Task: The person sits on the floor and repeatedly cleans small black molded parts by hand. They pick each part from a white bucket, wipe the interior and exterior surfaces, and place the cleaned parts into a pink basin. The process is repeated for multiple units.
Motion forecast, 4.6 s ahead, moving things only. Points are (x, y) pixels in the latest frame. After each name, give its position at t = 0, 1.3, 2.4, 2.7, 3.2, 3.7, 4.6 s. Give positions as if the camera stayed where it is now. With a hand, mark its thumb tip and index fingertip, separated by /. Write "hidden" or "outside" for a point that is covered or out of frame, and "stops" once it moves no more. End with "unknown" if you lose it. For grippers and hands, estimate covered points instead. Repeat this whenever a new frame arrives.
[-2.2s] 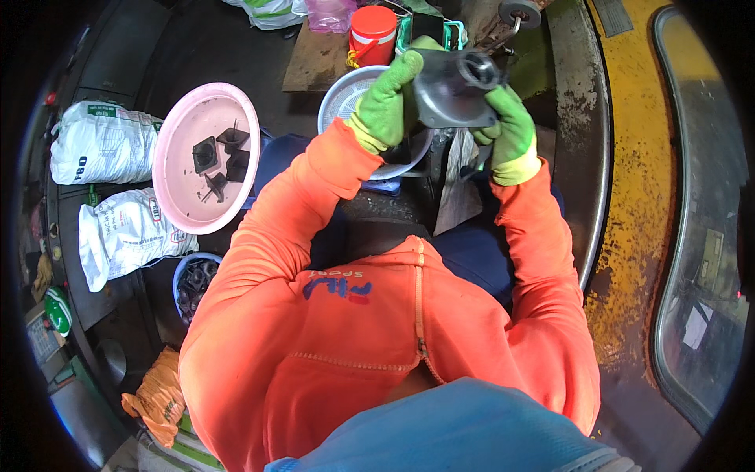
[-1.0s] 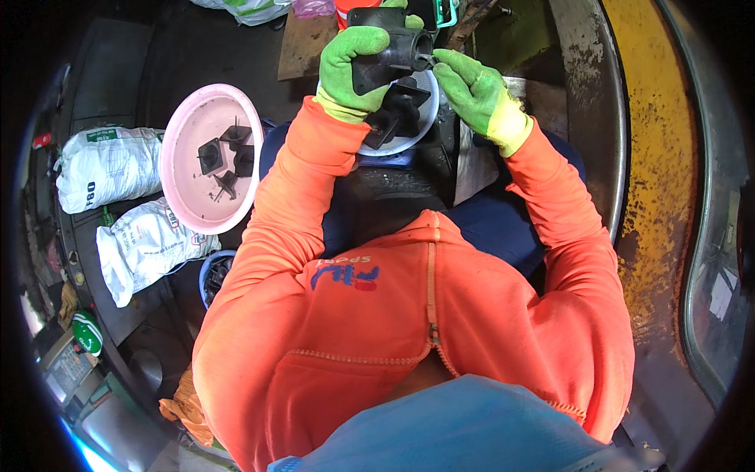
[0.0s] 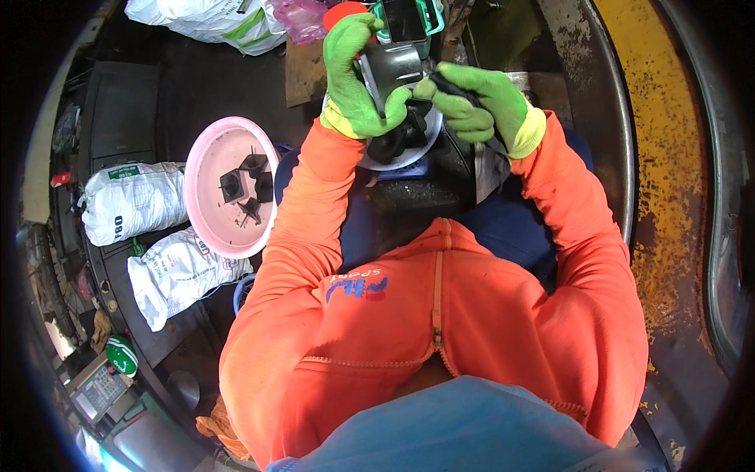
black molded horn-shaped part: (392, 68) (370, 63) (366, 58) (336, 56) (242, 264) (274, 296) hidden
small trimming knife: (451, 86) (418, 66) (471, 52) (415, 69) (434, 68) (447, 67) (455, 70)
left hand: (420, 90)/(366, 24) (353, 75)/(370, 19) (389, 84)/(341, 12) (304, 68)/(307, 33) (258, 276)/(254, 271) (319, 294)/(317, 296) (244, 181)/(238, 154)
right hand: (449, 63)/(421, 92) (424, 79)/(415, 57) (474, 43)/(440, 53) (403, 72)/(414, 65) (422, 91)/(434, 83) (447, 77)/(449, 72) (438, 85)/(454, 64)

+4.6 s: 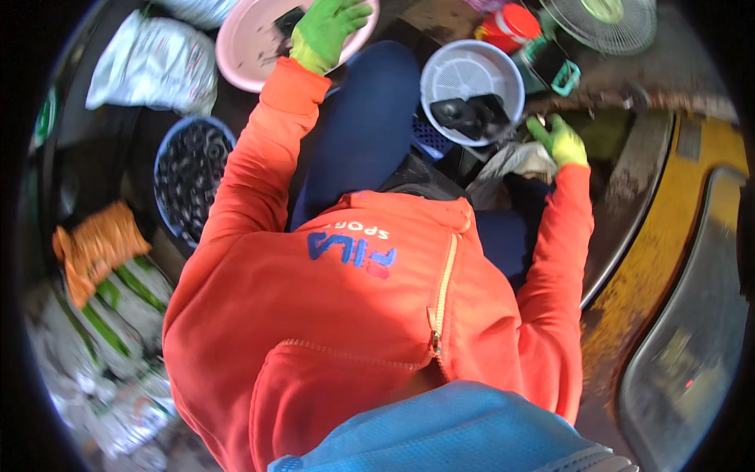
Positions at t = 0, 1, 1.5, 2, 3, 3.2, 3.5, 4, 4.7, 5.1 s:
black molded horn-shaped part: hidden (588, 108) (566, 88) (575, 100) (574, 106) (576, 112) (572, 104) (561, 114) (567, 119) (545, 142)
left hand: (354, 21)/(362, 2) (559, 117)/(579, 102) (577, 106)/(580, 72) (593, 113)/(580, 80) (588, 125)/(592, 97) (591, 127)/(587, 98) (588, 120)/(584, 96) (564, 133)/(587, 120) (570, 139)/(590, 117) (544, 165)/(582, 155)
right hand: (531, 119)/(546, 119) (608, 117)/(595, 108) (564, 105)/(558, 96) (550, 100)/(563, 84) (558, 110)/(567, 96) (554, 107)/(566, 95) (559, 97)/(555, 87) (532, 119)/(543, 93) (537, 117)/(554, 91) (505, 139)/(527, 108)

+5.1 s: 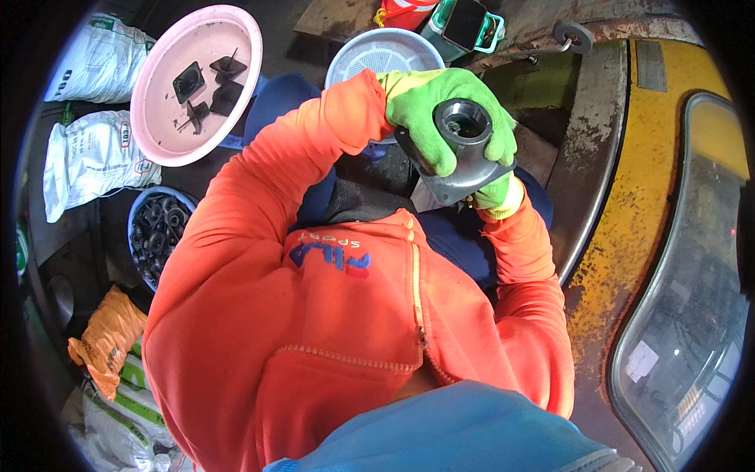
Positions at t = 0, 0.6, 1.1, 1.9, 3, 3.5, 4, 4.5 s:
black molded horn-shaped part: (460, 142) (494, 99) (489, 111) (495, 106) (502, 107) (481, 124) (453, 165) (435, 27)
left hand: (459, 178)/(509, 147) (501, 126)/(513, 81) (492, 138)/(513, 101) (508, 131)/(516, 84) (506, 137)/(519, 85) (487, 155)/(519, 115) (478, 155)/(508, 128) (455, 61)/(468, 27)
right hand: (418, 147)/(432, 103) (469, 96)/(474, 71) (442, 114)/(454, 82) (460, 97)/(471, 67) (462, 103)/(470, 77) (456, 122)/(455, 98) (468, 149)/(440, 178) (568, 245)/(572, 224)

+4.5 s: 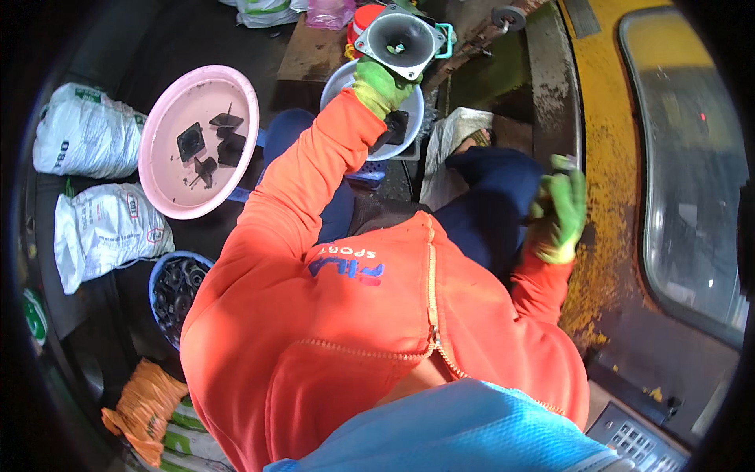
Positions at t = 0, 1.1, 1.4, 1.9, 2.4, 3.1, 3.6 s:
black molded horn-shaped part: (400, 45) (408, 70) (400, 87) (367, 110) (390, 110) (520, 155) (382, 108)
black molded horn-shaped part with sprue: hidden hidden hidden hidden (704, 258) (708, 158) (408, 25)
yellow sliding machine door with window: (667, 189) (665, 152) (653, 60) (653, 60) (653, 60) (653, 60) (661, 30)
left hand: (423, 68)/(425, 37) (428, 78)/(430, 69) (417, 94)/(417, 86) (367, 73)/(379, 78) (394, 72)/(403, 80) (554, 107)/(542, 144) (400, 60)/(409, 67)
right hand: (562, 179)/(559, 163) (722, 325)/(728, 322) unknown

